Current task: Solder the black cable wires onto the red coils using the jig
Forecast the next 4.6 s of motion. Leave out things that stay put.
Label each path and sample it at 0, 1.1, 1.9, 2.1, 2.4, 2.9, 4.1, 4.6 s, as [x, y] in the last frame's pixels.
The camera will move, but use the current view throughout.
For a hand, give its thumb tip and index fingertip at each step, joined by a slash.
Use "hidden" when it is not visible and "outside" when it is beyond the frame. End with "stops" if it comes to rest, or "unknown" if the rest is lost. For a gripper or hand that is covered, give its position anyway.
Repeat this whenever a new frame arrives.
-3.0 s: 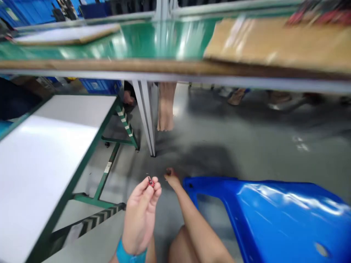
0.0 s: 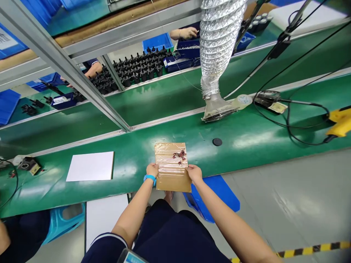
brown taped cardboard sheet: [172, 167] [182, 178] outside hidden hidden hidden hidden hidden
pile of red coils: [180, 155] [194, 164] hidden hidden hidden hidden hidden hidden
left hand: [157, 162]/[156, 162] [169, 172]/[167, 167] unknown
right hand: [186, 164]/[186, 165] [200, 176]/[197, 177] unknown

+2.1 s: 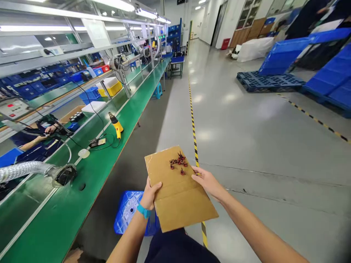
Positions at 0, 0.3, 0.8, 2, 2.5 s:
brown taped cardboard sheet: [179, 188] [190, 150] [196, 105] [199, 65] [197, 55]
pile of red coils: [179, 161] [192, 133] [199, 95] [200, 61] [197, 52]
left hand: [161, 181]/[155, 171] [177, 147]/[171, 143] [187, 102]/[183, 103] [194, 63]/[190, 67] [193, 55]/[190, 59]
right hand: [188, 173]/[185, 165] [194, 144]/[200, 132] [197, 100]/[204, 97] [200, 64]/[201, 65] [200, 53]/[198, 57]

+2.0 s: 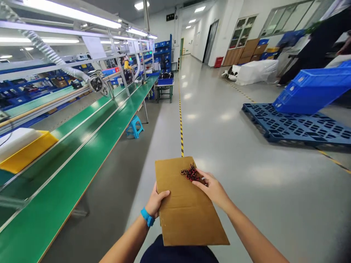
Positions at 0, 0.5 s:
brown taped cardboard sheet: [188, 201] [186, 121]
pile of red coils: [192, 174] [186, 110]
left hand: [170, 190]/[163, 176] [177, 116]/[171, 118]
right hand: [194, 179]/[195, 167] [191, 113]/[188, 117]

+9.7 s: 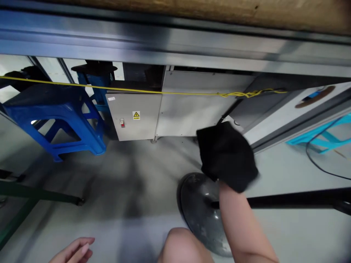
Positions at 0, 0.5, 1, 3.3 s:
black cloth: hidden [207, 92] [211, 111] [204, 109]

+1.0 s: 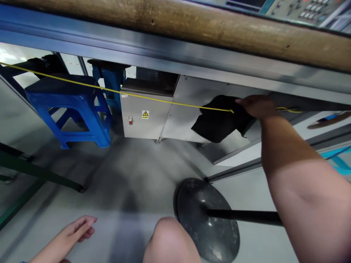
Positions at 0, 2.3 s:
black cloth: [220, 119] [214, 116]
left hand: [91, 218]/[96, 222] [86, 214]/[86, 222]
right hand: [237, 95]/[244, 103] [221, 112]/[229, 106]

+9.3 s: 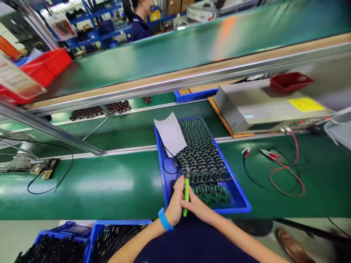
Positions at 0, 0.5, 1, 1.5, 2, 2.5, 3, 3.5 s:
green-handled cutters: [186, 190] [266, 183] [256, 184] [246, 183] [232, 181] [226, 197] [222, 198] [208, 190]
green circuit board panel: [208, 193] [208, 193] [217, 198] [219, 201] [194, 187] [151, 198] [146, 199] [183, 190]
right hand: [184, 198]/[180, 183] [264, 184]/[262, 183] [243, 187]/[263, 183] unknown

